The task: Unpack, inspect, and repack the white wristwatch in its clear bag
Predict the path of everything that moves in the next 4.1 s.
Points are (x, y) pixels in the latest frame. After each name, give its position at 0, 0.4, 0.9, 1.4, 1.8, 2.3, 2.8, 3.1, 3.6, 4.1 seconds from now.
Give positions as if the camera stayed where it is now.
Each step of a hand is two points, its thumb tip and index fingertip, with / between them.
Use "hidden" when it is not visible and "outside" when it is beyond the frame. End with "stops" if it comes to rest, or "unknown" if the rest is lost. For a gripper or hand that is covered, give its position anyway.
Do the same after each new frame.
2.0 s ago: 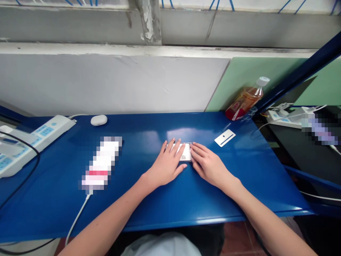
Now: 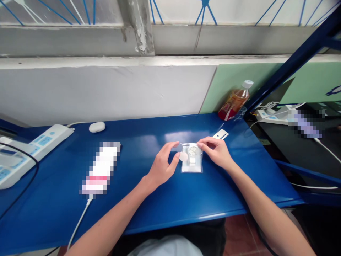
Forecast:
left hand: (179, 154)/(180, 143) (187, 168)/(186, 147) (183, 166)/(181, 145) (182, 167)/(179, 143) (185, 173)/(183, 143) stops
right hand: (198, 144)/(197, 146) (195, 147)/(192, 146) (193, 172)/(187, 144) (196, 173)/(190, 141) stops

